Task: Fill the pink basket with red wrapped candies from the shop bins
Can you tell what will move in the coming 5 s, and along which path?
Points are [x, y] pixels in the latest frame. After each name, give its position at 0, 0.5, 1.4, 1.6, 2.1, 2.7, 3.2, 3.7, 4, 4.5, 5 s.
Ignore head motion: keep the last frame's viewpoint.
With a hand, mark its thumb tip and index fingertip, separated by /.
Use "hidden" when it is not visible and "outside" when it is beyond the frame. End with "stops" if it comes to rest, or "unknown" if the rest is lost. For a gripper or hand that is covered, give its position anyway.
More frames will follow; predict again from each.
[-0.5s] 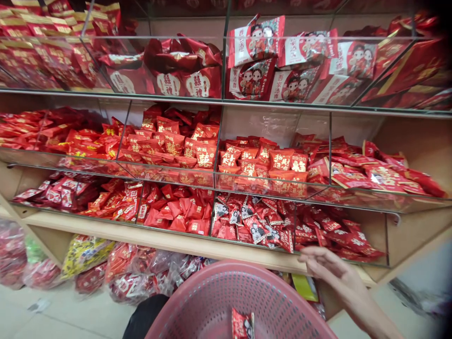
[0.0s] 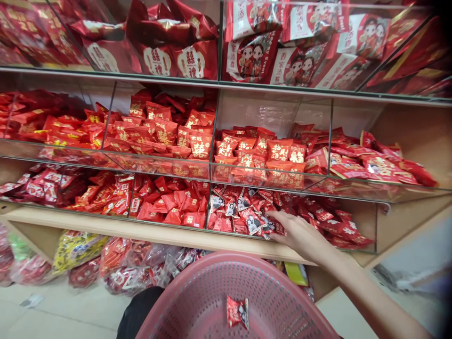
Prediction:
pink plastic basket: [237, 306] [237, 306] [240, 326] [236, 326] [234, 323] [237, 329] [237, 332] [240, 334] [238, 331] [242, 327] [240, 326]
red candy with couple picture: [237, 312] [237, 312] [237, 312] [237, 312] [237, 312] [237, 312] [237, 312] [210, 338] [213, 327] [216, 329] [218, 327]
red candy with couple picture: hidden [272, 223] [244, 303] [234, 305] [220, 303] [230, 304] [238, 305] [237, 302] stops
right hand: [274, 233]/[266, 213] [277, 233]/[268, 215] [243, 319]/[231, 288] [238, 319]/[225, 291] [223, 320]/[213, 293] [230, 321]/[219, 297] [239, 314]/[237, 287] outside/[210, 322] [214, 324]/[205, 310] outside/[211, 312] [248, 232]/[251, 224]

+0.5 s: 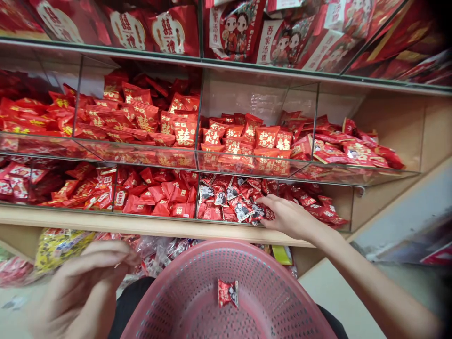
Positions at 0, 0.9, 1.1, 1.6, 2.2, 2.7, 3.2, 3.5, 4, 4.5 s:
pink plastic basket: [227, 301] [227, 305] [224, 305] [222, 303] [224, 308] [225, 310] [227, 312] [226, 309] [230, 306] [227, 305]
red candy with couple picture: [227, 293] [227, 293] [227, 293] [227, 293] [227, 293] [227, 293] [201, 319] [203, 308] [207, 310] [208, 308]
red candy with couple picture: [258, 209] [231, 284] [222, 287] [208, 287] [219, 287] [226, 287] [224, 284] stops
left hand: [121, 264]/[118, 260] [169, 261]/[173, 264] [171, 256]/[175, 258] [190, 251]/[199, 243] [192, 248]/[198, 243] [192, 249]/[198, 243] [192, 248]/[198, 243] [190, 249]/[196, 244] [190, 249]/[196, 243] [198, 245]/[208, 247]
right hand: [264, 219]/[256, 203] [232, 298]/[220, 273] [228, 299]/[215, 276] [213, 301]/[204, 278] [220, 301]/[209, 282] [228, 295]/[227, 271] outside/[201, 305] [205, 306]/[197, 294] [205, 332]/[202, 296] [236, 219]/[239, 212]

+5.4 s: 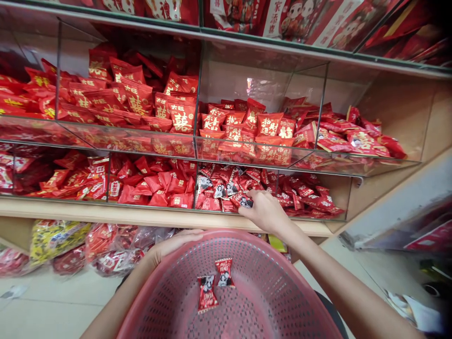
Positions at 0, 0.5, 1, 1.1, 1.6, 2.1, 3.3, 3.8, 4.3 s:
pink plastic basket: [226, 296] [228, 294] [227, 297] [227, 298] [228, 301] hidden [227, 307] [228, 309] [225, 305]
red candy with couple picture: [225, 273] [225, 273] [225, 273] [225, 273] [225, 273] [220, 275] [218, 291] [226, 288] [216, 288]
red candy with couple picture: [244, 201] [249, 203] [243, 283] [244, 286] [238, 288] [236, 295] stops
right hand: [243, 206]/[248, 204] [252, 205]/[256, 211] [246, 285]/[244, 284] [248, 289]/[247, 287] [243, 290]/[244, 281] [224, 291]/[216, 268] [216, 313]/[211, 275] [237, 305]/[235, 281] [228, 294]/[211, 276]

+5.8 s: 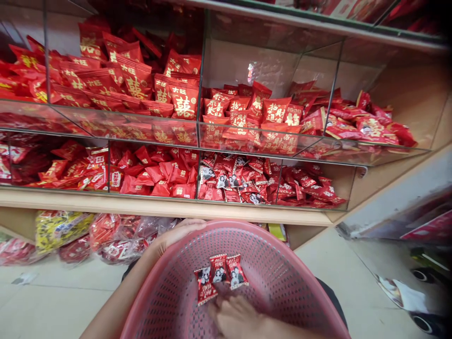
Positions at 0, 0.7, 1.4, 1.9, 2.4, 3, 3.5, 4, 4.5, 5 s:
pink plastic basket: [232, 290] [229, 275] [230, 282] [231, 284] [231, 282] [232, 281] [231, 278] [230, 277] [230, 279] [229, 287]
red candy with couple picture: [223, 180] [223, 180] [227, 180] [233, 264] [233, 262] [228, 260] [228, 270] stops
red candy with couple picture: hidden hidden hidden hidden hidden hidden [225, 181] [224, 177] [241, 229] [239, 253]
right hand: [221, 330]/[212, 309] [229, 196]/[229, 197] [229, 187]/[228, 192] [243, 266]/[241, 272] [231, 285]/[235, 287] [225, 282]/[230, 281] [230, 187]/[228, 180] [230, 184]/[223, 170] [247, 220]/[231, 225] [233, 261]/[234, 252]

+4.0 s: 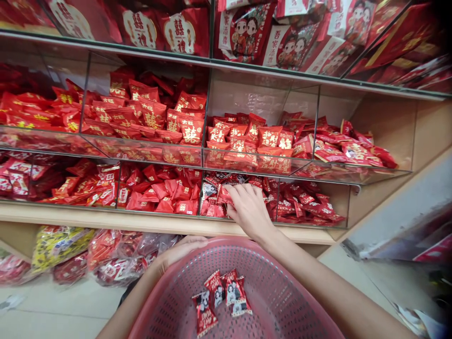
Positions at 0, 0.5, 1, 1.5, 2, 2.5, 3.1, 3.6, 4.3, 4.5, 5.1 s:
pink plastic basket: [233, 299] [233, 302] [232, 311] [232, 309] [233, 306] [233, 305] [230, 305] [232, 306] [234, 307] [234, 309] [235, 311]
red candy with couple picture: [227, 195] [243, 246] [242, 273] [216, 283] stops
red candy with couple picture: hidden hidden hidden hidden hidden [236, 196] [237, 196] [221, 226] [200, 306] [201, 302] [196, 322]
right hand: [232, 201]/[225, 188] [248, 237]/[234, 243] [236, 282]/[237, 271] [215, 301]/[213, 280] [215, 287]/[209, 270] [242, 202]/[245, 208] [240, 196]/[245, 207] [235, 238]/[234, 254] [204, 313]/[210, 329] [207, 305]/[211, 323] [202, 318]/[210, 338]

